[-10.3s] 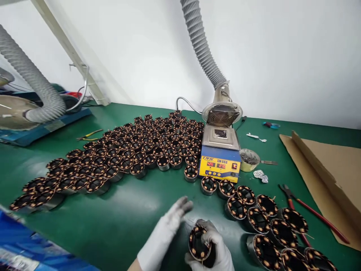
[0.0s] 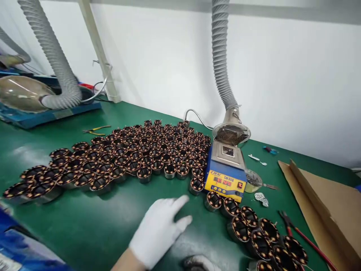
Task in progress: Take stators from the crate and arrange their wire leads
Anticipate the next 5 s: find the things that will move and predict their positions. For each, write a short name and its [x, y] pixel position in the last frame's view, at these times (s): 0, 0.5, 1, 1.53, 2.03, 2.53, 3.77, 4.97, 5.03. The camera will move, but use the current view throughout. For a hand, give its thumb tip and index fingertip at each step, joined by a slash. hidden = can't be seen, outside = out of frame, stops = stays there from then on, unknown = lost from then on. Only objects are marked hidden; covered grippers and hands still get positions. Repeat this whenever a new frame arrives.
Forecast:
copper-wound motor stator: [196, 186] [198, 249] [201, 252] [205, 257] [208, 256] [208, 255] [201, 261] stops
left hand: [182, 215]/[182, 198] outside/[205, 263] unknown

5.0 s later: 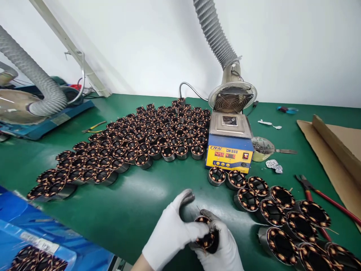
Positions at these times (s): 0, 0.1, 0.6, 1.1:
left hand: [203, 222]/[195, 194] [205, 217]/[201, 199] [199, 208]/[197, 200] [191, 209]/[193, 202]

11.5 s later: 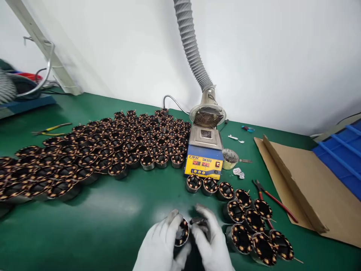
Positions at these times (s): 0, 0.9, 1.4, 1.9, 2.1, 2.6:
copper-wound motor stator: [180, 233] [181, 258] [174, 234] [174, 234] [176, 235] [179, 236]
left hand: [179, 241]/[180, 217] [178, 260]/[185, 232] [175, 252]/[182, 220] [174, 215]/[178, 211] [164, 203]/[166, 202] [175, 229]/[178, 218]
right hand: [193, 226]/[191, 210] [215, 214]/[211, 211] [183, 230]/[170, 227] [181, 231]/[170, 225] [184, 234]/[169, 226] [187, 224]/[166, 235]

